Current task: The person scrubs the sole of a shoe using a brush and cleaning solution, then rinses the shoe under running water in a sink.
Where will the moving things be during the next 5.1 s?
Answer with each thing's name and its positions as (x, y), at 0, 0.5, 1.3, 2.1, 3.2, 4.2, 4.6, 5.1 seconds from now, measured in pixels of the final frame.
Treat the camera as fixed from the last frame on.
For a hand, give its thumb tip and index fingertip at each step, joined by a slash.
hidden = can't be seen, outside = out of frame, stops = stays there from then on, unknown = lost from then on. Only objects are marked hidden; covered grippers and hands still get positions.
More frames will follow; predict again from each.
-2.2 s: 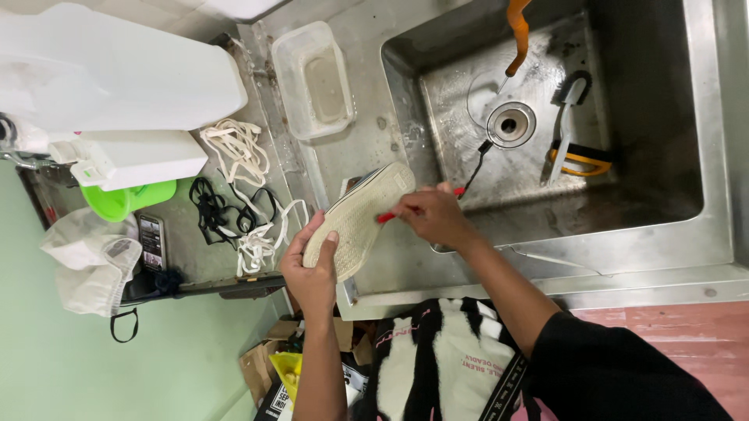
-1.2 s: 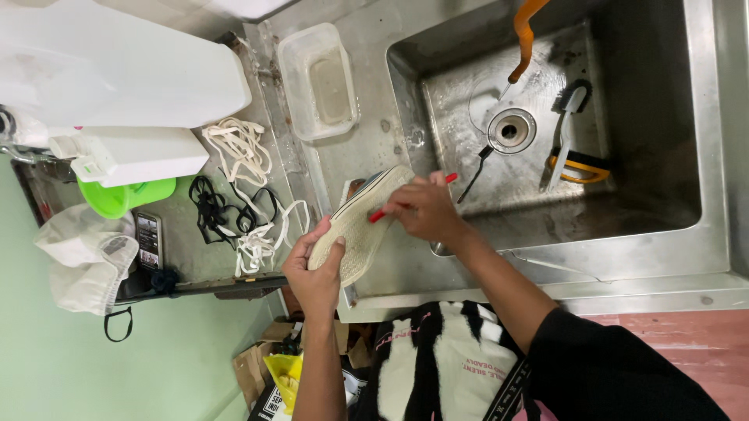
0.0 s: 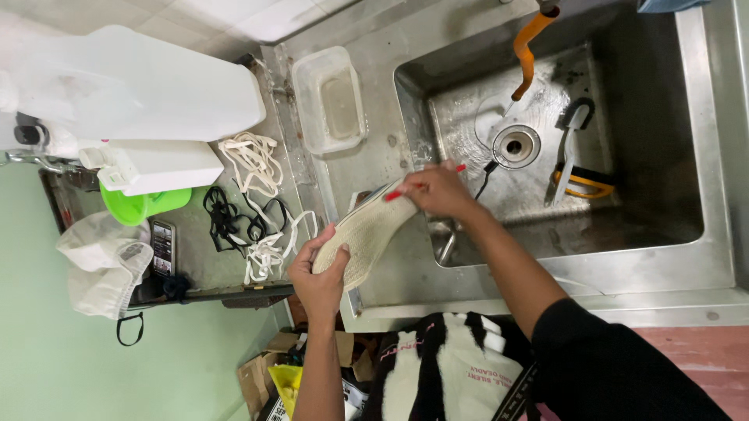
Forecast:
small red-handled brush: (425, 182) (421, 190) (446, 185) (415, 216) (428, 211) (392, 240) (408, 239) (401, 253)
left hand: (347, 246)/(333, 230) (349, 246)/(336, 231) (352, 254)/(338, 237) (351, 260)/(337, 243) (304, 283)/(337, 248) (292, 313)/(327, 244) (293, 308)/(340, 249) (290, 296)/(341, 254)
right hand: (400, 186)/(408, 196) (394, 197)/(404, 204) (425, 182)/(428, 190) (386, 208)/(393, 227) (405, 206)/(412, 220) (363, 248)/(367, 256) (380, 243)/(390, 253) (369, 266)/(385, 271)

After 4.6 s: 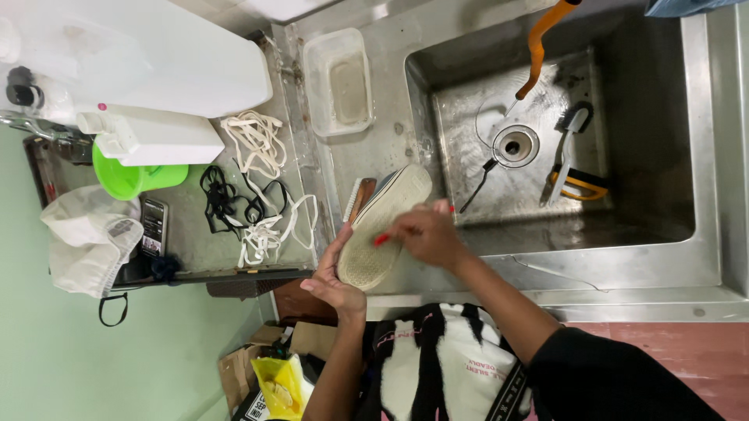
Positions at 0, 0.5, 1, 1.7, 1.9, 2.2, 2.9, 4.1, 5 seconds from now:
dark canvas sneaker with cream sole: (382, 225) (378, 223) (376, 222) (378, 224) (374, 222) (368, 218) (362, 199) (333, 209) (438, 189)
small red-handled brush: (414, 225) (406, 238) (438, 197) (422, 210) (429, 194) (425, 189) (432, 157) (496, 154) (525, 261)
left hand: (296, 287)/(345, 231) (294, 275)/(346, 236) (297, 261)/(348, 233) (305, 252)/(350, 234) (306, 243)/(343, 229) (303, 230)/(340, 219) (297, 172)/(331, 177) (307, 175)/(298, 141) (402, 405)/(399, 261)
right hand: (387, 227)/(396, 238) (374, 249)/(389, 256) (416, 195)/(420, 203) (398, 213)/(406, 221) (400, 198)/(406, 205) (396, 203)/(403, 206) (401, 169)/(408, 177) (465, 165)/(467, 150) (472, 256)/(450, 196)

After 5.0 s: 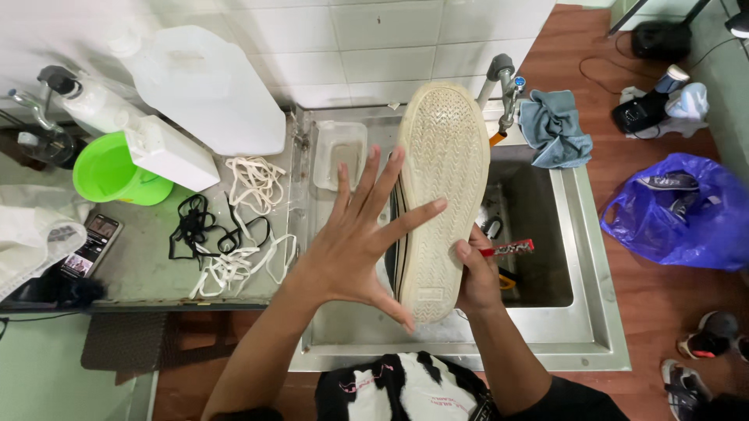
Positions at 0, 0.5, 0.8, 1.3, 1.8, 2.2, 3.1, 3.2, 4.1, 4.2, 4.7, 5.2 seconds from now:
dark canvas sneaker with cream sole: (440, 201) (437, 211) (435, 205) (457, 204) (461, 234) (456, 241) (399, 262) (400, 258) (407, 266) (415, 261) (394, 283) (388, 290)
small red-handled brush: (491, 251) (503, 269) (499, 275) (492, 293) (480, 315) (464, 308) (454, 320) (456, 319) (470, 314) (475, 310) (458, 326) (457, 334)
left hand: (415, 336)/(442, 203) (411, 361)/(439, 283) (409, 342)/(430, 327) (378, 334)/(357, 334) (379, 332)/(388, 322) (379, 340)/(405, 297) (352, 374)/(396, 255) (349, 402)/(410, 292) (354, 407)/(422, 298) (353, 415)/(429, 318) (364, 356)/(409, 234) (371, 310)/(397, 188)
right hand: (461, 243)/(443, 213) (470, 258)/(446, 226) (465, 261)/(445, 223) (466, 263)/(452, 210) (470, 273)/(466, 236) (453, 289)/(463, 259) (424, 303)/(415, 270) (427, 300)/(416, 272) (447, 291)/(430, 280) (455, 284)/(440, 277) (431, 299)/(410, 309) (429, 309)/(429, 332)

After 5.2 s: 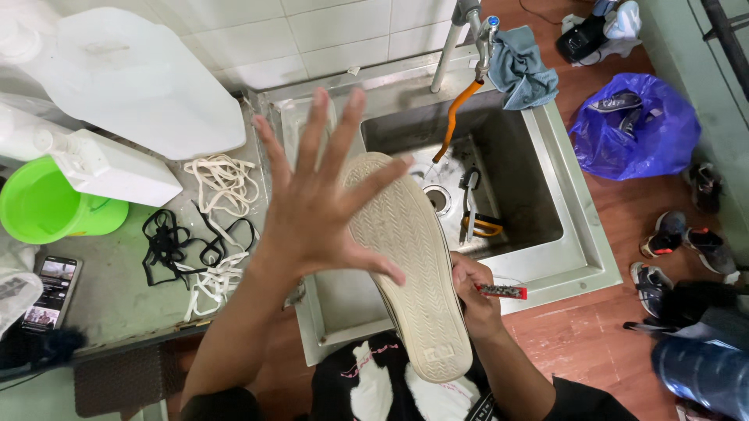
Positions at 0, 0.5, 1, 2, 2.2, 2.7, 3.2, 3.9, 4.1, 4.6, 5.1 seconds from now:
dark canvas sneaker with cream sole: (408, 263) (438, 227) (436, 218) (338, 295) (333, 301) (344, 308) (345, 311) (344, 312) (342, 311) (332, 306) (323, 297)
small red-handled brush: (488, 290) (504, 262) (495, 256) (414, 275) (404, 279) (408, 287) (405, 287) (386, 300) (387, 289) (369, 274) (358, 277)
left hand: (406, 288)/(408, 156) (410, 401)/(446, 281) (413, 361)/(437, 258) (347, 334)/(323, 291) (335, 345)/(305, 309) (356, 354)/(322, 324) (357, 354)/(324, 326) (355, 357)/(324, 328) (351, 356)/(323, 327) (338, 348)/(310, 315) (326, 336)/(304, 295)
right hand: (457, 273)/(457, 295) (482, 237)/(454, 241) (476, 231)/(457, 242) (420, 287)/(409, 267) (404, 283)/(395, 267) (394, 284)/(401, 297) (387, 292)/(400, 302) (364, 311)/(378, 318) (367, 299)/(383, 309) (356, 294)/(363, 297) (348, 303)/(348, 302)

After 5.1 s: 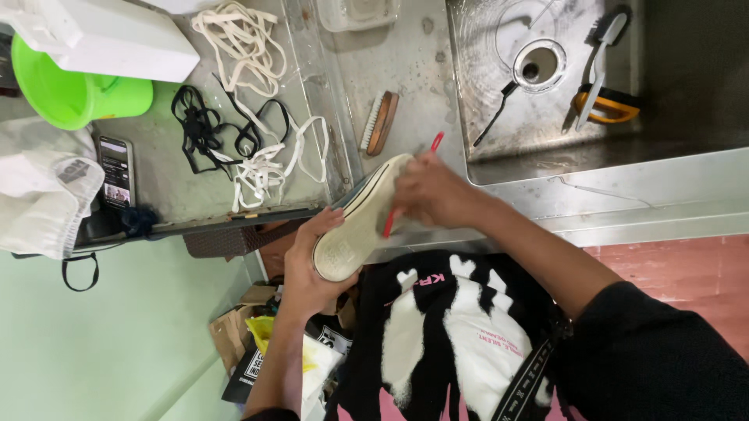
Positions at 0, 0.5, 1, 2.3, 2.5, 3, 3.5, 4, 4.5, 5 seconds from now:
dark canvas sneaker with cream sole: (363, 220) (357, 210) (363, 202) (362, 192) (364, 190) (368, 191) (370, 192) (369, 187) (369, 181) (371, 180)
small red-handled brush: (412, 185) (406, 180) (412, 177) (411, 176) (420, 164) (418, 162) (412, 163) (396, 172) (409, 161) (414, 156)
left hand: (365, 266)/(340, 217) (359, 255)/(335, 204) (360, 246)/(345, 196) (348, 240)/(332, 187) (347, 237)/(334, 179) (353, 236)/(341, 185) (356, 237)/(347, 186) (355, 231)/(352, 178) (354, 226)/(350, 170) (352, 226)/(351, 168)
right hand: (398, 216)/(398, 214) (391, 211)/(398, 209) (393, 210)/(401, 209) (389, 204)/(400, 208) (396, 192)/(404, 197) (394, 190)/(397, 195) (388, 197)/(398, 195) (374, 207)/(389, 205) (385, 193)/(400, 192) (395, 183)/(402, 186)

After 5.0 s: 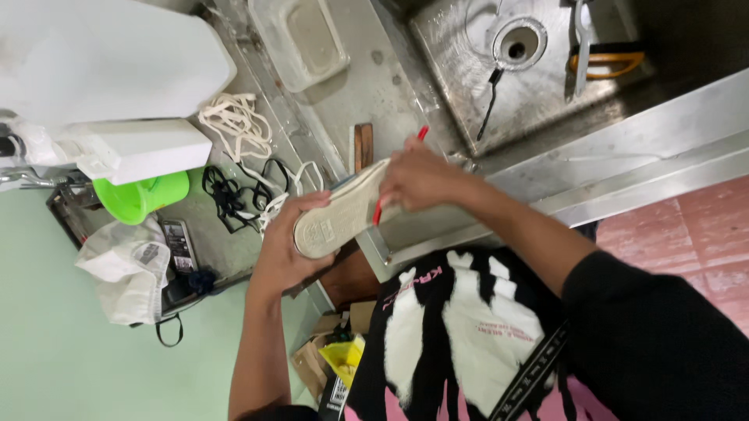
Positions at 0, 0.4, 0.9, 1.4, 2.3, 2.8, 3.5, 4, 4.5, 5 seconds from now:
dark canvas sneaker with cream sole: (346, 210) (354, 205) (355, 206) (353, 217) (364, 217) (368, 215) (366, 221) (368, 235) stops
small red-handled brush: (399, 175) (415, 167) (412, 182) (510, 131) (518, 24) (514, 29) (490, 67) (435, 231) (446, 233) (434, 215)
left hand: (339, 254)/(325, 204) (344, 249)/(330, 199) (342, 252)/(329, 201) (344, 263)/(320, 223) (370, 262)/(333, 211) (344, 261)/(336, 216) (372, 260)/(328, 224) (382, 277)/(340, 255) stops
right hand: (386, 204)/(395, 205) (395, 202)/(404, 203) (396, 212)/(396, 213) (498, 155)/(489, 123) (515, 41)/(514, 26) (516, 38)/(508, 28) (496, 73)/(491, 62) (453, 247)/(426, 226) (464, 246)/(435, 225) (456, 232)/(426, 204)

